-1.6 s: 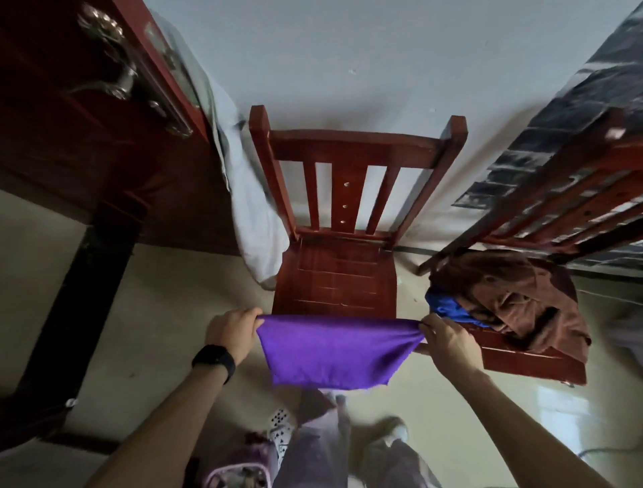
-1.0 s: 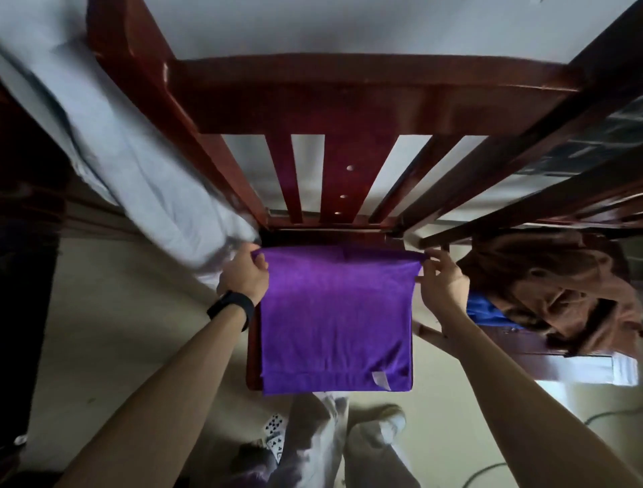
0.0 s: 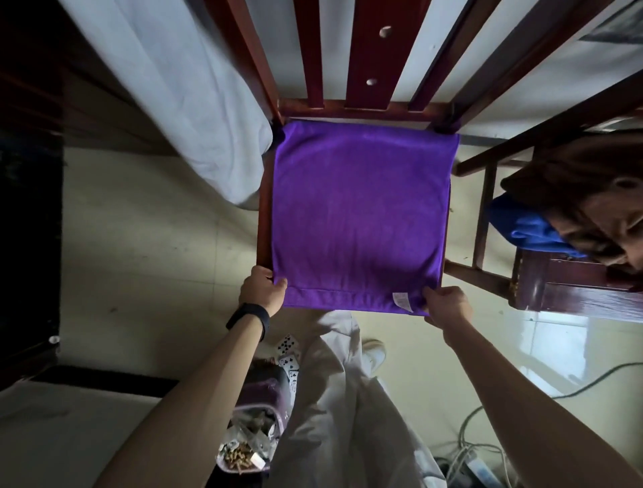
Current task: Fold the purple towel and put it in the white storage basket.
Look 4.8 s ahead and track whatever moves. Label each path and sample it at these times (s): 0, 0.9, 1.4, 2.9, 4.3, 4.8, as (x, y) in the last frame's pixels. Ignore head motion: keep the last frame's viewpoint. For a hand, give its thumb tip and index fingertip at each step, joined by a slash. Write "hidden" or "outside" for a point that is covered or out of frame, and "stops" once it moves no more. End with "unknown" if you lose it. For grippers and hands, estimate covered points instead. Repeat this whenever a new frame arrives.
purple towel: (360, 216) (360, 223) (360, 224) (507, 462) (354, 269) (351, 249)
left hand: (284, 277)/(273, 275) (284, 298)/(280, 302) (279, 304)/(281, 304) (54, 480)/(112, 392) (228, 328)/(233, 323) (262, 239)/(258, 243)
right hand: (424, 289)/(428, 296) (429, 308)/(432, 311) (429, 311)/(432, 317) outside (470, 353)/(465, 342) (447, 271)/(450, 267)

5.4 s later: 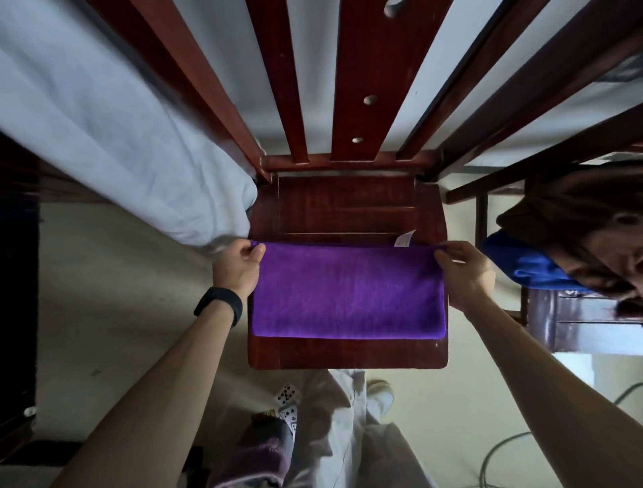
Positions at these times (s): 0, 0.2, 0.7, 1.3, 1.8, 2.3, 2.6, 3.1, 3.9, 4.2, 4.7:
purple towel: (349, 292) (347, 292) (351, 290) (349, 290) (377, 288) (368, 279) (373, 292) (382, 359) (381, 306) (377, 300) (376, 299)
left hand: (260, 243)/(257, 249) (258, 245)/(254, 251) (264, 249)/(252, 241) (307, 283)/(289, 249) (364, 251)/(383, 214) (378, 365)/(370, 394) (359, 376)/(355, 387) (333, 434)/(327, 432) (340, 270)/(333, 283) (335, 260)/(327, 266) (338, 256)/(324, 258)
right hand: (438, 249)/(437, 244) (438, 253)/(436, 247) (433, 255)/(443, 249) (395, 280)/(411, 249) (390, 370)/(422, 341) (442, 333)/(446, 331) (433, 360)/(434, 357) (437, 453)/(440, 449) (428, 279)/(428, 279) (426, 263)/(428, 265) (423, 259)/(429, 264)

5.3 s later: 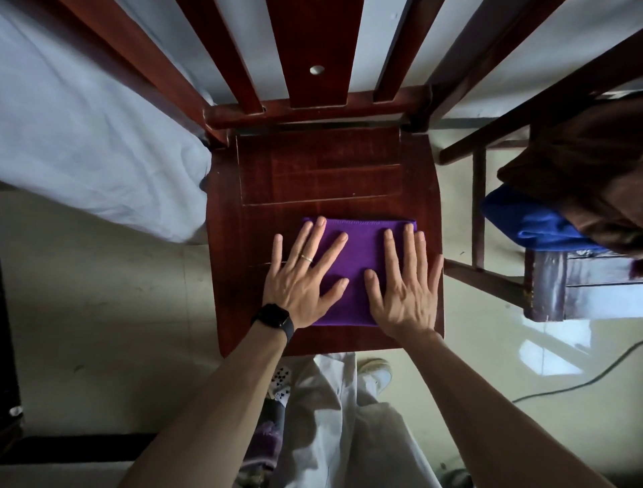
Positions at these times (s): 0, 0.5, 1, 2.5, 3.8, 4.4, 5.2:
purple towel: (358, 270) (361, 276) (363, 278) hidden hidden hidden outside
left hand: (342, 280)/(337, 235) (310, 270)/(293, 254) (313, 263)/(301, 255) unknown
right hand: (370, 271)/(392, 234) (401, 271)/(420, 259) (395, 270)/(402, 263) unknown

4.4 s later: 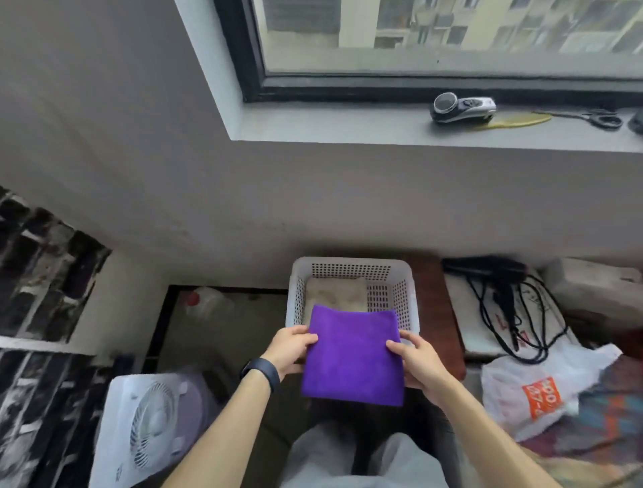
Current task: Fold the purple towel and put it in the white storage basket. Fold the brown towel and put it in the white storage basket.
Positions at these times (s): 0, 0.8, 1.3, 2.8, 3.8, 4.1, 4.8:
purple towel: (354, 355) (336, 293) (333, 288) (338, 328) hidden hidden hidden
left hand: (316, 337)/(317, 331) (317, 290)/(307, 285) (313, 320)/(325, 281) (273, 434)/(259, 417) unknown
right hand: (387, 342)/(388, 334) (363, 296)/(368, 290) (340, 308)/(344, 285) (312, 397)/(305, 394) unknown

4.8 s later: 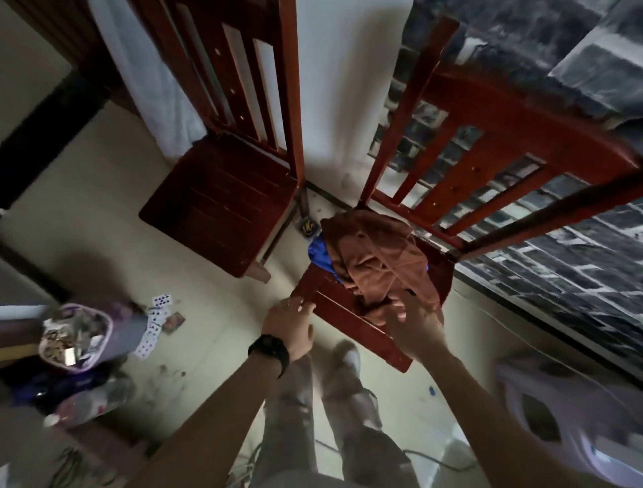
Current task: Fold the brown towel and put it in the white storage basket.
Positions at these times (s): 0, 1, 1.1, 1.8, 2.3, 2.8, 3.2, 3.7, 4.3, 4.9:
brown towel: (382, 264) (379, 269) (380, 270) (398, 267) (355, 258) (268, 241) (189, 282) (284, 239) (253, 254) (246, 297)
left hand: (310, 326)/(313, 303) (306, 279)/(319, 264) (307, 280)/(320, 264) (292, 267)/(305, 244) (254, 342)/(310, 239) (97, 280)/(145, 253) (70, 155)/(84, 178) (41, 85)/(155, 146) (88, 91)/(104, 108) (96, 176)/(117, 151)
right hand: (386, 311)/(388, 299) (391, 264)/(392, 262) (378, 263)/(392, 262) (465, 198)/(473, 207) unknown

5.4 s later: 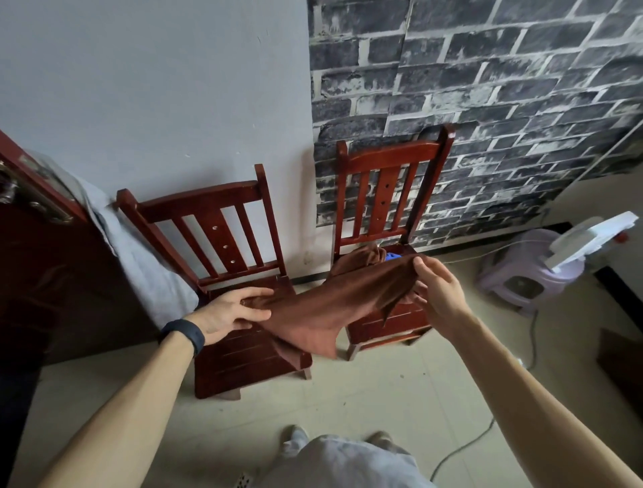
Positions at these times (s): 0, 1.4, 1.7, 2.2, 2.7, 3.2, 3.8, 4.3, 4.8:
brown towel: (337, 305) (304, 310) (302, 299) (292, 375) (252, 409) (231, 327) (246, 316) stops
left hand: (276, 318)/(278, 298) (224, 276)/(224, 265) (217, 279)/(215, 273) (222, 394)/(217, 371) (169, 406)/(168, 405) (175, 312)/(175, 314) (203, 330)/(198, 327) (210, 365)/(206, 369) (204, 366)/(202, 371)
right hand: (414, 261)/(407, 262) (386, 270)/(387, 274) (387, 262)/(394, 266) (360, 354)/(368, 329) (325, 366)/(321, 362) (286, 286)/(287, 287) (287, 313)/(292, 306) (294, 349)/(302, 349) (301, 345)/(303, 351)

